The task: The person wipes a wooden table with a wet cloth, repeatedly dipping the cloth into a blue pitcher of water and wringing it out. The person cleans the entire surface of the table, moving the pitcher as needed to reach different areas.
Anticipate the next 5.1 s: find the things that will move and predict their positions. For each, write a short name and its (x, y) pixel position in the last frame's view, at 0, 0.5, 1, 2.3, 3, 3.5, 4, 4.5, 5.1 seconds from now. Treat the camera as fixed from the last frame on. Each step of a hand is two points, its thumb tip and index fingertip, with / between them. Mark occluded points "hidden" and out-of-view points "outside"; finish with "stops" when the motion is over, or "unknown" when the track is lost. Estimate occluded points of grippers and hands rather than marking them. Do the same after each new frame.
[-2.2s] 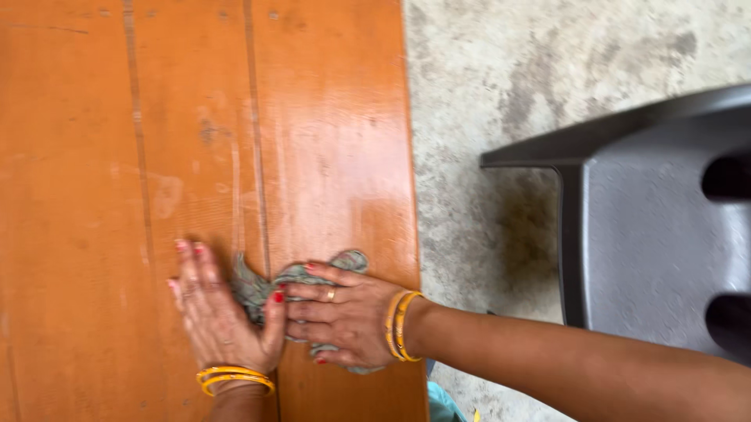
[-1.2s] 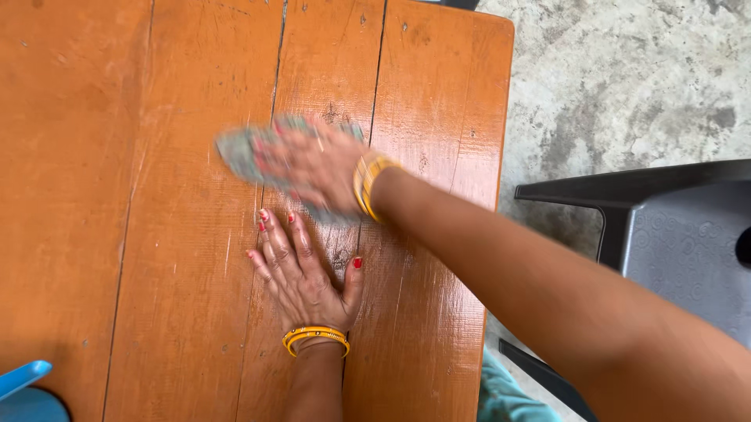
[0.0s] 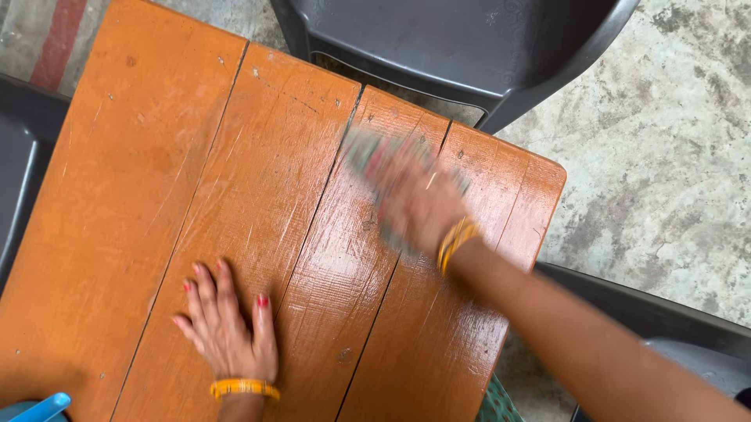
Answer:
grey-green wiping cloth: (399, 182) (225, 375) (251, 99) (340, 116) (473, 170) (457, 243) (439, 342) outside outside
left hand: (259, 296)/(215, 263) (137, 295)/(86, 268) (144, 262)/(100, 239) (158, 245)/(117, 219) (404, 157)/(377, 95) (389, 214)/(386, 156) (384, 354)/(394, 307) outside outside
right hand: (384, 224)/(373, 177) (253, 299)/(196, 273) (221, 165)/(204, 117) (317, 86)/(342, 82) (470, 148)/(492, 131) (459, 231)/(509, 220) (428, 332)/(483, 320) outside outside

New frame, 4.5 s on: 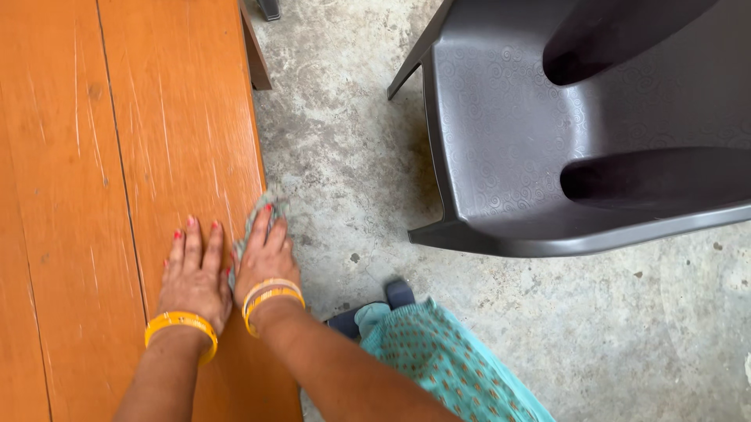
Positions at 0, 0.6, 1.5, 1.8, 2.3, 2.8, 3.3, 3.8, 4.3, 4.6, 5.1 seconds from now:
grey-green wiping cloth: (257, 225) (309, 354) outside outside outside outside outside outside outside outside outside
left hand: (225, 269)/(216, 223) (280, 410)/(268, 368) outside outside outside outside outside outside outside outside outside
right hand: (236, 253)/(273, 208) (290, 404)/(317, 340) outside outside outside outside outside outside outside outside outside

